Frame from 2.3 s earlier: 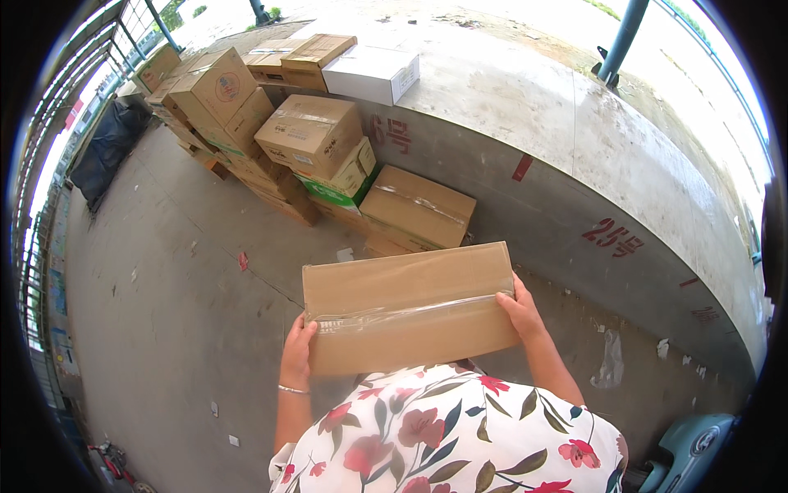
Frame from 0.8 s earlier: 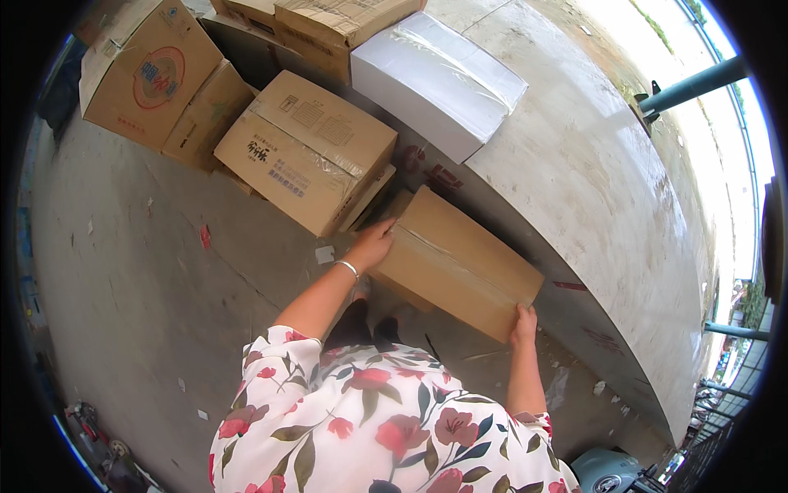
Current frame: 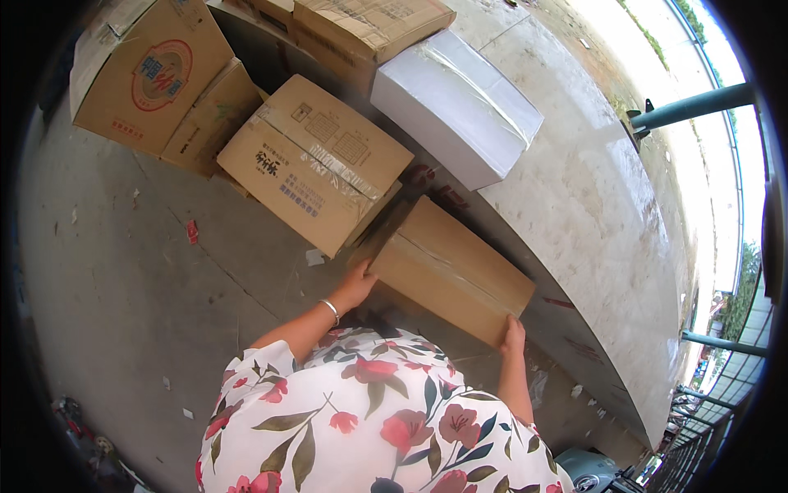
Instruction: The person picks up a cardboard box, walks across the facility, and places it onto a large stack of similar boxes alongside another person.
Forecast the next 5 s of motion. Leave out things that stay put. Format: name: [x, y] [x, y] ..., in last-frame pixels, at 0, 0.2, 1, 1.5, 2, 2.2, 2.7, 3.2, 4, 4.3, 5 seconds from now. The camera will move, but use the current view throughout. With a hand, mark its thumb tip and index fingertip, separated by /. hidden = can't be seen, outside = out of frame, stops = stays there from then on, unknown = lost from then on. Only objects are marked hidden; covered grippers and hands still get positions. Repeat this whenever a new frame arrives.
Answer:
left hand: [378, 275]/[376, 260] [366, 268]/[364, 251] [345, 257]/[342, 245] [341, 245]/[341, 237] [337, 240]/[337, 233] [340, 241]/[336, 231] [338, 281]/[335, 265] [401, 299]/[405, 289] [480, 386]/[487, 375] [486, 401]/[490, 392] [507, 439]/[509, 434]
right hand: [510, 314]/[506, 313] [505, 306]/[502, 303] [486, 306]/[487, 300] [476, 314]/[476, 307] [468, 316]/[471, 309] [467, 315]/[471, 310] [456, 365]/[453, 368] [446, 371]/[442, 370] [406, 428]/[397, 425] [379, 424]/[368, 420] [411, 445]/[404, 442]

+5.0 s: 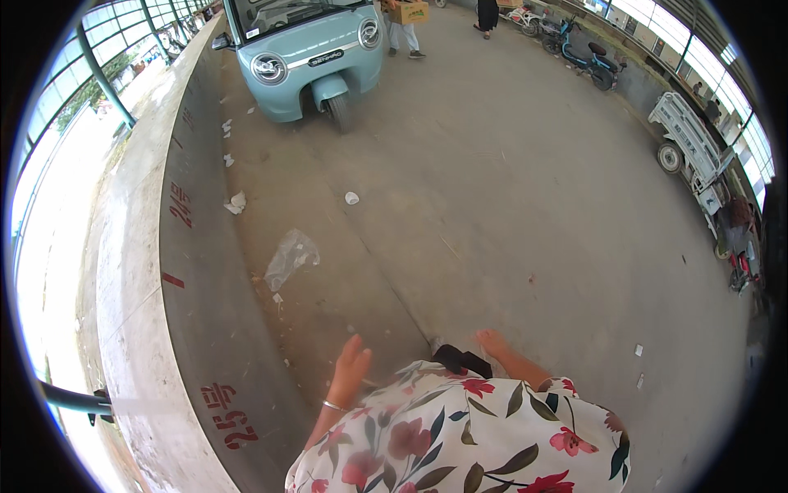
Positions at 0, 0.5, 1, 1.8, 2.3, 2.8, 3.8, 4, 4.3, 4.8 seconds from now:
left hand: [364, 355]/[354, 339] [354, 308]/[341, 299] [376, 252]/[362, 244] [381, 174]/[374, 168] [371, 147]/[365, 148] [389, 138]/[383, 135] [392, 117]/[385, 117] [388, 116]/[381, 117] [380, 126]/[371, 127] [359, 118]/[355, 120]
right hand: [472, 339]/[475, 335] [471, 291]/[475, 293] [486, 281]/[491, 281] [479, 215]/[484, 223] [472, 181]/[475, 187] [471, 185]/[476, 192] [492, 168]/[493, 171] [490, 163]/[491, 163] [480, 162]/[482, 163] [455, 182]/[457, 185]

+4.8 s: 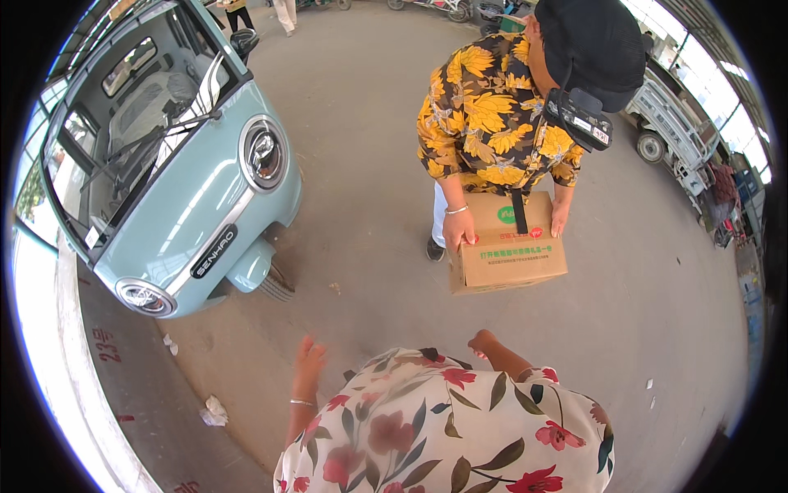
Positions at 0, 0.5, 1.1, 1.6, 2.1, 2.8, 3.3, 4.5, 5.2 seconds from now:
left hand: [318, 347]/[309, 337] [268, 286]/[266, 280] [260, 263]/[259, 263] [294, 214]/[291, 218] [310, 179]/[307, 181] [310, 176]/[307, 181] [324, 168]/[319, 173] [315, 135]/[312, 142] [317, 118]/[311, 127]
right hand: [468, 344]/[473, 350] [407, 304]/[412, 309] [400, 254]/[406, 260] [423, 263]/[426, 266] [408, 223]/[411, 227] [412, 203]/[416, 203] [432, 216]/[432, 214] [411, 164]/[410, 163] [395, 141]/[398, 143]

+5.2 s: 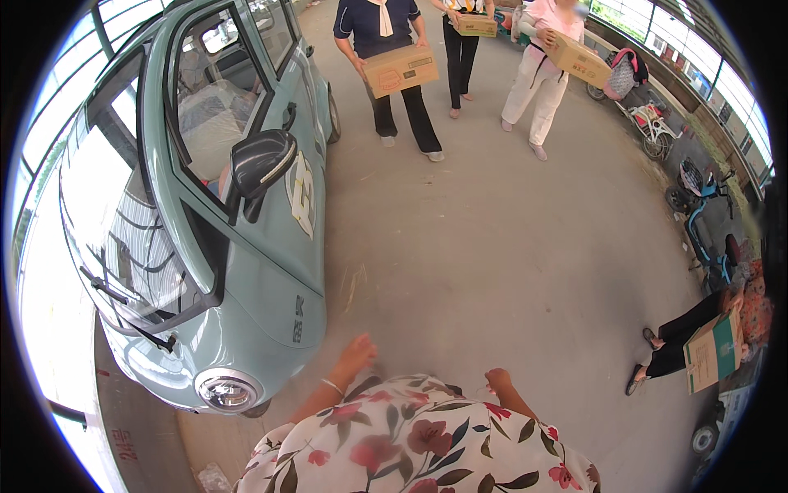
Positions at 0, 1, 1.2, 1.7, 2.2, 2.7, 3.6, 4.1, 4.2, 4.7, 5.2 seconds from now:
left hand: [373, 346]/[367, 336] [369, 291]/[367, 286] [369, 288]/[368, 282] [374, 292]/[370, 285] [373, 291]/[364, 287] [377, 293]/[365, 290] [361, 290]/[356, 286] [358, 278]/[357, 277] [360, 275]/[360, 274] [377, 228]/[373, 232] [402, 187]/[396, 190]
right hand: [484, 378]/[485, 381] [468, 359]/[473, 359] [467, 356]/[471, 357] [482, 336]/[485, 336] [480, 313]/[483, 313] [476, 309]/[479, 310] [478, 341]/[479, 341] [467, 332]/[471, 337] [469, 326]/[473, 332] [471, 262]/[473, 266] [445, 208]/[449, 211]

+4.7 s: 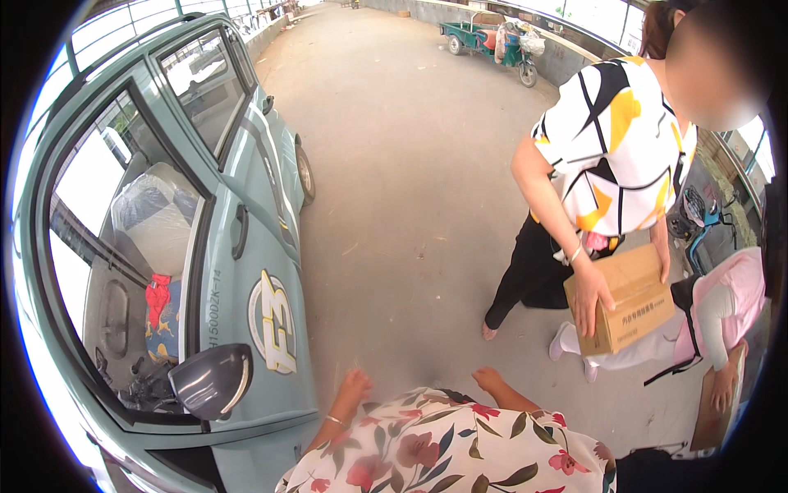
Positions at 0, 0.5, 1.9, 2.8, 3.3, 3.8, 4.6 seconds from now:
left hand: [367, 376]/[361, 370] [392, 317]/[384, 312] [402, 173]/[396, 177] [411, 121]/[409, 125] [399, 112]/[396, 119] [407, 102]/[405, 102] [404, 74]/[403, 79]
right hand: [472, 377]/[474, 377] [442, 319]/[445, 317] [490, 210]/[491, 214] [488, 164]/[490, 171] [460, 107]/[458, 112] [471, 90]/[469, 95] [459, 70]/[457, 73]

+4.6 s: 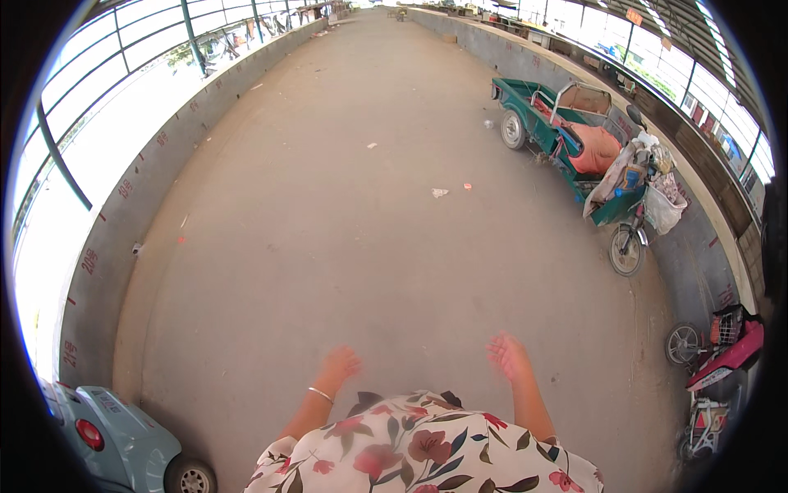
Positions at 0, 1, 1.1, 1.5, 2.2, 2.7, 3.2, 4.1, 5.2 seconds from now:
left hand: [348, 353]/[349, 346] [395, 237]/[398, 240] [395, 235]/[398, 238] [365, 210]/[364, 213] [370, 155]/[369, 161] [384, 133]/[382, 140] [380, 124]/[376, 131] [414, 89]/[413, 93] [425, 83]/[424, 84]
right hand: [505, 340]/[498, 335] [493, 264]/[490, 269] [492, 261]/[489, 266] [459, 207]/[457, 212] [446, 166]/[447, 172] [441, 149]/[445, 156] [433, 119]/[434, 125] [452, 103]/[452, 107] [456, 81]/[457, 86]

